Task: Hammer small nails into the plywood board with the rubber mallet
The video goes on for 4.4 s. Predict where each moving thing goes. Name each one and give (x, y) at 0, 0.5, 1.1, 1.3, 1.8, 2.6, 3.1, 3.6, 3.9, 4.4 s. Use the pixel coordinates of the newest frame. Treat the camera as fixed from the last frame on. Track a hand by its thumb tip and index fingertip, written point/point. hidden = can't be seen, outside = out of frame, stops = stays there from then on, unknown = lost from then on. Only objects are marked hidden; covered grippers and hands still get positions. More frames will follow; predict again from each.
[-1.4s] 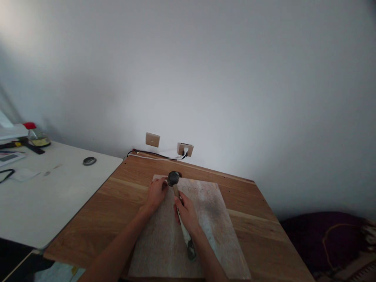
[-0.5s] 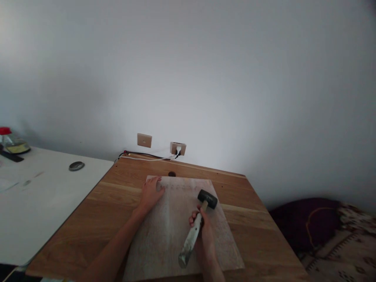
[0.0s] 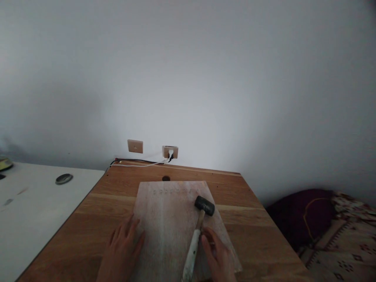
plywood board: (176, 227) (202, 225) (233, 221) (215, 223) (181, 226) stops
left hand: (138, 233)/(143, 223) (167, 241)/(174, 229) (202, 254)/(206, 236) (179, 248)/(183, 234) (146, 209)/(148, 205) (157, 176)/(157, 178) (165, 189)/(165, 190) (166, 182)/(164, 187) (170, 190)/(169, 191) (171, 186)/(168, 192)
right hand: (203, 237)/(200, 229) (239, 251)/(236, 236) (293, 264)/(281, 249) (282, 266)/(267, 252) (228, 209)/(222, 208) (204, 175)/(201, 178) (193, 188)/(193, 190) (191, 181)/(193, 188) (187, 185)/(188, 187) unknown

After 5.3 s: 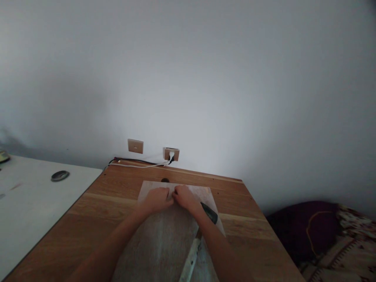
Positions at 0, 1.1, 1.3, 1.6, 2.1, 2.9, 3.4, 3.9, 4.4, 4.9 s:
bunch of small nails: hidden (158, 213) (156, 210) (144, 210) (150, 219) (186, 228) stops
left hand: (170, 198)/(167, 199) (158, 199)/(159, 199) (160, 198)/(161, 195) (145, 202)/(147, 194) (154, 204)/(152, 207) (165, 236)/(162, 235) (122, 255)/(124, 243) (120, 260)/(122, 238) (117, 264)/(119, 248) (118, 263)/(119, 262)
right hand: (174, 193)/(174, 196) (177, 187)/(176, 197) (161, 195)/(156, 202) (169, 211)/(165, 206) (164, 210)/(161, 206) (228, 265)/(227, 248) (233, 271)/(233, 253) unknown

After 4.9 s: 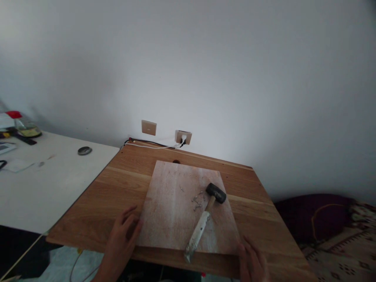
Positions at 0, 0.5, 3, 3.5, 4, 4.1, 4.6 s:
plywood board: (188, 204) (188, 203) (131, 186) stops
smartphone in patterned case: hidden hidden hidden outside outside outside (164, 273)
left hand: (139, 221)/(139, 221) (142, 222)/(141, 212) unknown

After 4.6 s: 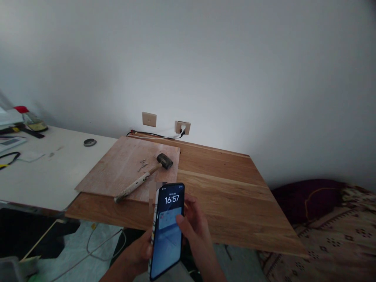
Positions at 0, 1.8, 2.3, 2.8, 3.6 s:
smartphone in patterned case: (167, 230) (168, 242) (170, 238) (171, 241) (171, 243)
right hand: (177, 215)/(178, 198) (179, 270)/(189, 210) unknown

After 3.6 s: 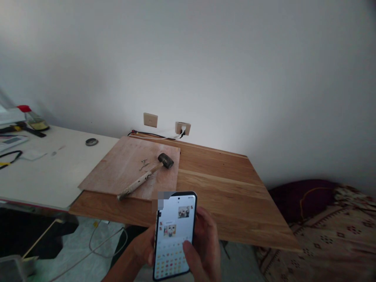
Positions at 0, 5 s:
left hand: (155, 265)/(183, 238) (158, 265)/(187, 227)

